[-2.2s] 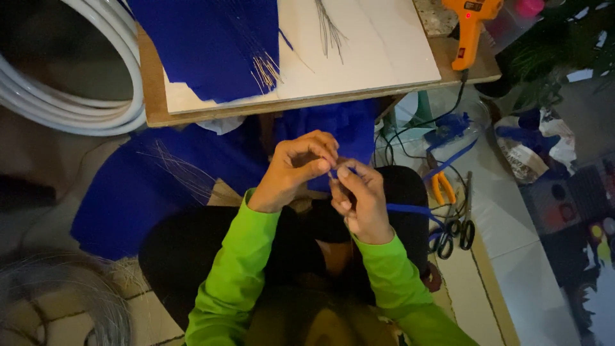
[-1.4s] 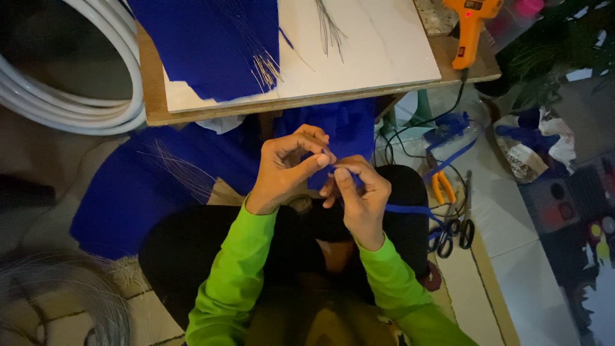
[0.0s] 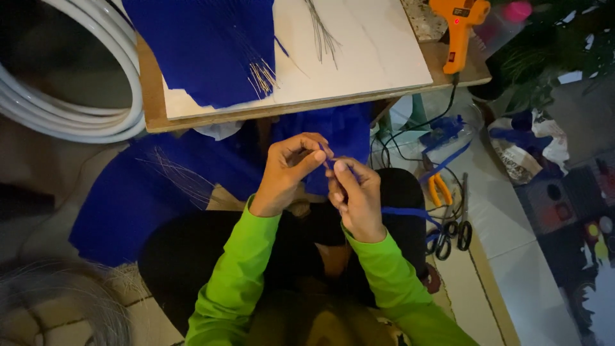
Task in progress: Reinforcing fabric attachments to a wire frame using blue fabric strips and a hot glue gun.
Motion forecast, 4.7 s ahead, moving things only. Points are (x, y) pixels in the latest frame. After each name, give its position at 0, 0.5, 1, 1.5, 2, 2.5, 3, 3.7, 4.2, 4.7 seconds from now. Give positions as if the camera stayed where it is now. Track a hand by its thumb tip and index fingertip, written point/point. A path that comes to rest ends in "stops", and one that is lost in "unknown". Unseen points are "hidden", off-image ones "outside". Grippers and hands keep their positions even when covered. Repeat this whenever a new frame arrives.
long narrow blue fabric strip: (402, 211) (403, 210) (403, 210) (400, 211) (400, 211) (401, 210) (410, 213) (412, 213) (422, 214) (432, 214)
left hand: (326, 153)/(320, 162) (322, 146)/(318, 154) (325, 156)/(330, 150) (330, 154)/(329, 148) (331, 154)/(333, 150) (322, 146)/(321, 150) (322, 149)/(323, 151) (327, 146)/(328, 146) (325, 155)/(324, 156) (321, 151)/(322, 150)
right hand: (339, 166)/(332, 170) (330, 163)/(325, 157) (337, 163)/(331, 169) (332, 163)/(328, 174) (334, 163)/(329, 170) (331, 161)/(327, 156) (335, 161)/(331, 158) (333, 156)/(329, 157) (325, 165)/(330, 174) (339, 159)/(335, 158)

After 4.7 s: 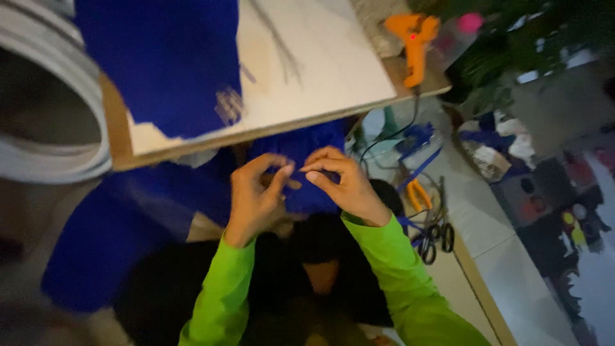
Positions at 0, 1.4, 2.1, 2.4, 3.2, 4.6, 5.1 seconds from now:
orange hot glue gun: (415, 37) (328, 186) (323, 189) (326, 189) (331, 193) (478, 99) (420, 31)
thin wire with blue-wrapped tip: (293, 175) (274, 166) (275, 166) (275, 165) (278, 169) (279, 172) (270, 172)
long narrow blue fabric strip: (400, 220) (319, 202) (319, 203) (319, 203) (319, 203) (356, 218) (363, 206)
left hand: (288, 168)/(290, 167) (268, 156)/(269, 155) (270, 158)/(271, 157) (270, 158)/(271, 158) (271, 157)/(272, 156) (268, 158)/(269, 157) (260, 160)/(259, 162)
right hand: (307, 174)/(304, 174) (331, 195)/(336, 208) (326, 195)/(348, 209) (331, 194)/(350, 203) (333, 200)/(354, 202) (494, 112)/(470, 105) (412, 45)/(419, 47)

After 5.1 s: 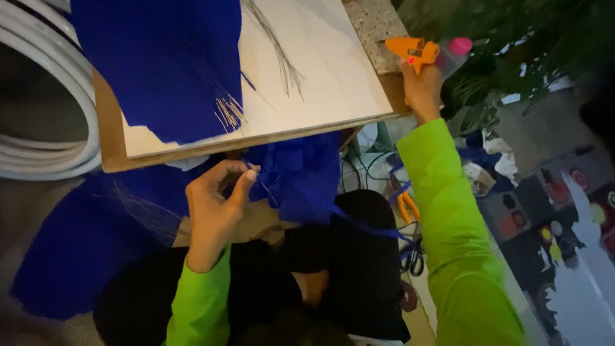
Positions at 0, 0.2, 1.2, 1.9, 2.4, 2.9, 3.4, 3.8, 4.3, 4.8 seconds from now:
thin wire with blue-wrapped tip: (263, 185) (265, 183) (272, 183) (280, 188) (277, 200) (280, 201) (286, 201) (294, 205) stops
long narrow blue fabric strip: (357, 224) (356, 224) (365, 233) (369, 231) (368, 232) (367, 232) (374, 230) (382, 235) (381, 233) (377, 231)
left hand: (254, 173)/(252, 175) (257, 173)/(256, 172) (266, 172)/(268, 173) (279, 176)/(277, 174) (283, 178)/(278, 170) (280, 175)/(272, 173) (285, 176)/(278, 175) (287, 179)/(283, 185) (293, 178)/(284, 183) (300, 179)/(291, 181)
right hand: (405, 64)/(411, 66) (406, 63)/(409, 75) (287, 185)/(282, 183) (293, 185)/(285, 184) (285, 190)/(283, 190) (288, 189)/(283, 190) (291, 195)/(286, 194) (295, 194)/(296, 197) (311, 196)/(301, 192) (304, 197)/(302, 195)

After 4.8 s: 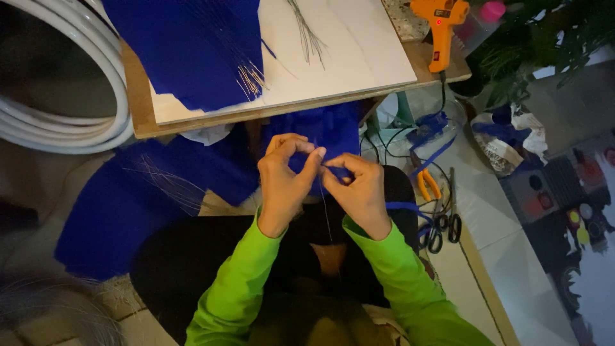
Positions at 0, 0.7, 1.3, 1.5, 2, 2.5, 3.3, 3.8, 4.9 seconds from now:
thin wire with blue-wrapped tip: (320, 178) (328, 180) (334, 181) (333, 183) (330, 188) (332, 174) (337, 184) (336, 185) (339, 192)
left hand: (322, 152)/(313, 154) (324, 157)/(317, 162) (324, 156)/(325, 155) (331, 165)/(324, 171) (329, 164)/(314, 176) (331, 159)/(322, 163) (338, 161)/(340, 165) (338, 166)/(330, 176) (343, 169)/(333, 176)
right hand: (326, 170)/(324, 169) (336, 174)/(332, 171) (334, 169)/(333, 170) (331, 174)/(333, 175) (340, 180)/(334, 176) (331, 178)/(335, 172) (338, 173)/(340, 180) (348, 181)/(342, 175) (350, 180)/(345, 180)

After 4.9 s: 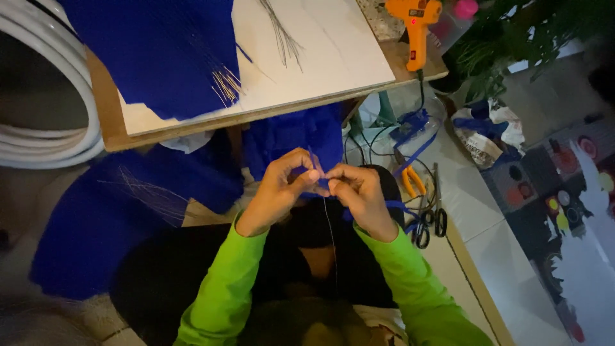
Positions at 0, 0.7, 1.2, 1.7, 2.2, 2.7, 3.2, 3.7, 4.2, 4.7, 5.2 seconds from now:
thin wire with blue-wrapped tip: (323, 195) (324, 197) (292, 174) (280, 194) (281, 191) (284, 180) (287, 179) (290, 178) (257, 169) (147, 158) (219, 166)
long narrow blue fabric strip: (394, 205) (396, 204) (383, 202) (374, 219) (372, 217) (370, 211) (377, 213) (381, 212) (350, 189) (256, 170) (301, 199)
left hand: (326, 172)/(316, 180) (323, 172)/(317, 177) (284, 150)/(288, 151) (274, 170)/(275, 172) (276, 159)/(277, 163) (280, 157)/(279, 155) (283, 154)/(282, 150) (281, 152)/(283, 156) (237, 135)/(237, 138) (106, 139)/(108, 132) (183, 139)/(182, 137)
right hand: (334, 183)/(329, 183) (330, 186)/(328, 188) (292, 165)/(290, 168) (280, 179)/(287, 184) (278, 174)/(277, 178) (282, 166)/(282, 166) (288, 165)/(286, 164) (292, 163)/(287, 165) (282, 210)/(274, 190) (286, 245)/(263, 229) (351, 254)/(329, 234)

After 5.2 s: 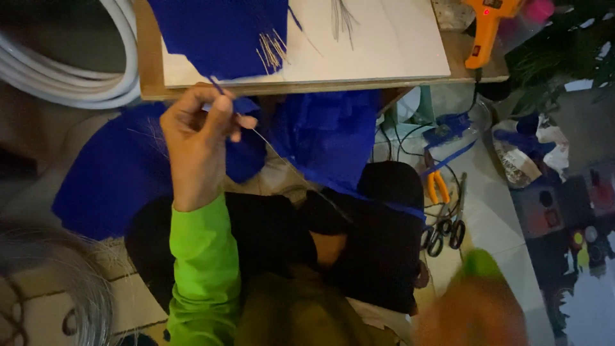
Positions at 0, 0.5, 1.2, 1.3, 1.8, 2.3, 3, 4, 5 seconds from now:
orange hot glue gun: (487, 19) (487, 19) (487, 19) (487, 19) (487, 19) (487, 19) (487, 19) (504, 20) (404, 174)
thin wire with blue-wrapped tip: (261, 137) (274, 136) (333, 162) (335, 161) (342, 159) (344, 161) (336, 179) (338, 154) (313, 148)
long narrow blue fabric strip: (341, 187) (366, 193) (426, 218) (427, 220) (432, 220) (436, 224) (435, 221) (406, 219) (342, 203)
left hand: (230, 102)/(229, 100) (249, 101)/(251, 104) (335, 150)/(331, 150) (336, 150)/(332, 150) (340, 150)/(338, 151) (344, 153)/(343, 156) (338, 153)/(337, 157) (335, 143)/(333, 143) (309, 127)/(306, 127)
right hand: (379, 253)/(359, 228) (356, 214)/(345, 198) (342, 160)/(340, 153) (344, 158)/(341, 156) (344, 161)/(343, 158) (341, 164)/(344, 164) (346, 167)/(345, 171) (482, 47)/(526, 37) (395, 193)/(390, 177)

